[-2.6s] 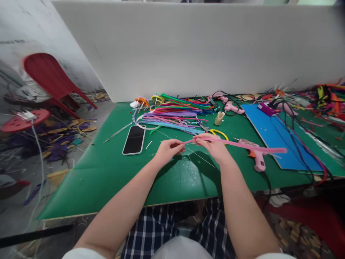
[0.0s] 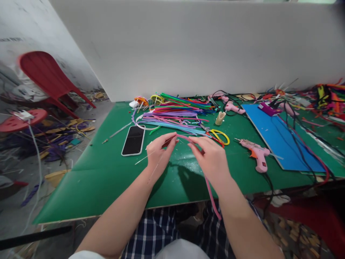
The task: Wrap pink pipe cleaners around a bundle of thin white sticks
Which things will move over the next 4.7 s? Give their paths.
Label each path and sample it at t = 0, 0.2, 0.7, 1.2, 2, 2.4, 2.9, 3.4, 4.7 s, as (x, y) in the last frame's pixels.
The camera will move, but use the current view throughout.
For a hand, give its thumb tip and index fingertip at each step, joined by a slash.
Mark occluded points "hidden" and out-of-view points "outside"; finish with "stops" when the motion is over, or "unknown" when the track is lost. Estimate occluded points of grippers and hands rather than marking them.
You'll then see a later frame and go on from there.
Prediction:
pink pipe cleaner: (207, 181) (204, 195) (200, 194) (179, 196) (138, 176) (212, 100) (172, 113) (117, 168) (186, 123)
bundle of thin white sticks: (176, 137) (179, 138) (181, 140) (178, 140) (176, 140) (177, 142) (176, 146) (185, 147) (204, 183)
left hand: (176, 139)/(176, 133) (179, 141)/(179, 135) (182, 142)/(180, 140) (180, 141)/(180, 139) (179, 140)/(179, 139) (181, 142)/(181, 140) (182, 143)/(183, 142) (187, 149)/(184, 149) (210, 184)/(204, 184)
right hand: (193, 145)/(188, 139) (188, 144)/(187, 136) (190, 144)/(186, 139) (187, 147)/(181, 138) (181, 148)/(176, 144) (182, 147)/(177, 145) (182, 148)/(181, 139) (239, 127)/(230, 128) (197, 170)/(184, 175)

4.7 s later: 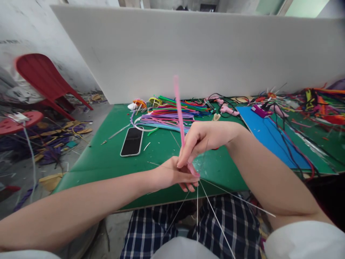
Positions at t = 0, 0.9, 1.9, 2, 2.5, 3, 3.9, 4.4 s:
pink pipe cleaner: (181, 124) (219, 131) (188, 146) (188, 146) (187, 142) (185, 144) (189, 142) (201, 171)
bundle of thin white sticks: (198, 178) (191, 145) (188, 148) (188, 148) (187, 143) (185, 145) (188, 144) (181, 141)
left hand: (202, 178)/(198, 180) (192, 145)/(187, 147) (190, 148)/(186, 150) (191, 147)/(186, 150) (189, 144)/(187, 145) (186, 149)/(190, 144) (169, 147)/(179, 139) (181, 142)/(180, 137)
right hand: (190, 164)/(178, 169) (194, 139)/(191, 137) (192, 147)/(187, 146) (192, 148)/(188, 146) (189, 144)/(187, 143) (187, 145)/(187, 144) (190, 141)/(192, 143) (182, 143)/(182, 138)

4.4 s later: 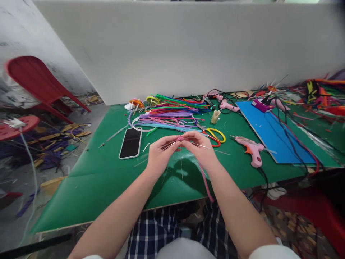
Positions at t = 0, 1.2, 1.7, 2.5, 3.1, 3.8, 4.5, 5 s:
pink pipe cleaner: (203, 173) (188, 135) (188, 145) (175, 131) (189, 138) (189, 141) (202, 184) (202, 170)
bundle of thin white sticks: (181, 141) (178, 154) (179, 158) (163, 142) (175, 147) (170, 145) (184, 154) (179, 145)
left hand: (181, 142)/(180, 137) (174, 157)/(179, 150) (178, 161)/(184, 156) (162, 146)/(164, 141) (174, 152)/(178, 146) (170, 148)/(171, 144) (185, 153)/(184, 153) (181, 144)/(180, 144)
right hand: (182, 144)/(182, 138) (191, 163)/(185, 155) (189, 163)/(183, 162) (201, 173)/(200, 171) (184, 153)/(178, 149) (181, 165)/(176, 163) (190, 153)/(186, 148) (190, 145)/(185, 138)

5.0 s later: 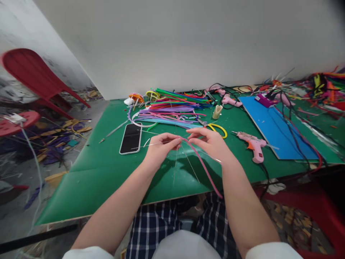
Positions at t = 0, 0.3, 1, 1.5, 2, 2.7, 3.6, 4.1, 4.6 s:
pink pipe cleaner: (204, 165) (201, 154) (178, 140) (178, 142) (181, 145) (213, 162) (190, 144) (213, 153) (175, 140)
bundle of thin white sticks: (180, 140) (177, 139) (176, 140) (175, 141) (172, 138) (174, 142) (184, 149) (177, 141) (173, 140)
left hand: (182, 140)/(180, 139) (177, 138)/(177, 136) (176, 138)/(176, 138) (175, 138)/(174, 138) (173, 136)/(173, 137) (176, 138)/(175, 138) (184, 148)/(183, 147) (177, 140)/(177, 141) (173, 138)/(173, 137)
right hand: (191, 140)/(186, 133) (188, 141)/(183, 134) (178, 140)/(176, 139) (180, 146)/(175, 142) (185, 148)/(184, 149) (176, 146)/(175, 148) (190, 142)/(190, 146) (181, 140)/(177, 139) (177, 143)/(174, 143)

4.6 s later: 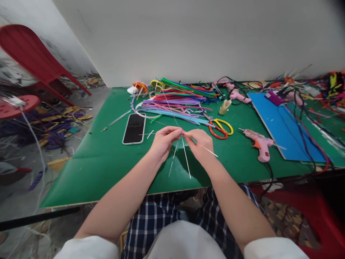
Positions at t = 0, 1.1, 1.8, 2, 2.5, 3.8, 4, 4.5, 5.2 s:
pink pipe cleaner: (183, 133) (185, 132) (184, 134) (184, 133) (183, 134) (187, 136) (208, 141) (200, 143) (191, 135)
bundle of thin white sticks: (181, 133) (185, 133) (183, 134) (183, 134) (183, 134) (184, 137) (189, 142) (197, 146) (189, 135)
left hand: (182, 131)/(181, 130) (179, 136)/(185, 128) (185, 134)/(184, 132) (185, 133)/(183, 132) (183, 131)/(182, 131) (186, 137)/(186, 135) (190, 140)/(190, 140) (196, 145)/(196, 146) (189, 134)/(188, 133)
right hand: (185, 136)/(181, 136) (188, 131)/(186, 129) (185, 135)/(184, 134) (185, 135)/(184, 132) (185, 135)/(183, 136) (191, 138)/(190, 139) (204, 141)/(206, 144) (205, 140)/(204, 143) (192, 134)/(190, 133)

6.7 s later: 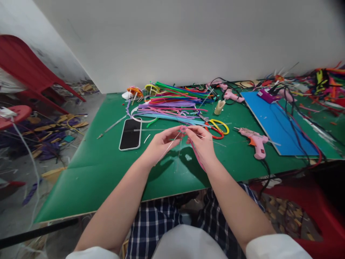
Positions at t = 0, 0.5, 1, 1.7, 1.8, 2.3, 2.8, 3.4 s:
pink pipe cleaner: (196, 153) (197, 156) (178, 136) (179, 137) (178, 136) (178, 137) (193, 155) (178, 136)
bundle of thin white sticks: (183, 130) (178, 135) stops
left hand: (183, 140)/(185, 127) (177, 137)/(180, 132) (179, 137)/(177, 135) (180, 136)/(178, 135) (180, 136)/(178, 135) (179, 135)/(177, 134) (180, 135)/(179, 132) (178, 135)/(178, 135)
right hand: (187, 130)/(185, 129) (181, 135)/(180, 134) (179, 139)/(179, 137) (179, 139)/(179, 137) (179, 140)/(178, 137) (179, 140)/(178, 136) (181, 136)/(181, 135) (181, 138)/(179, 137)

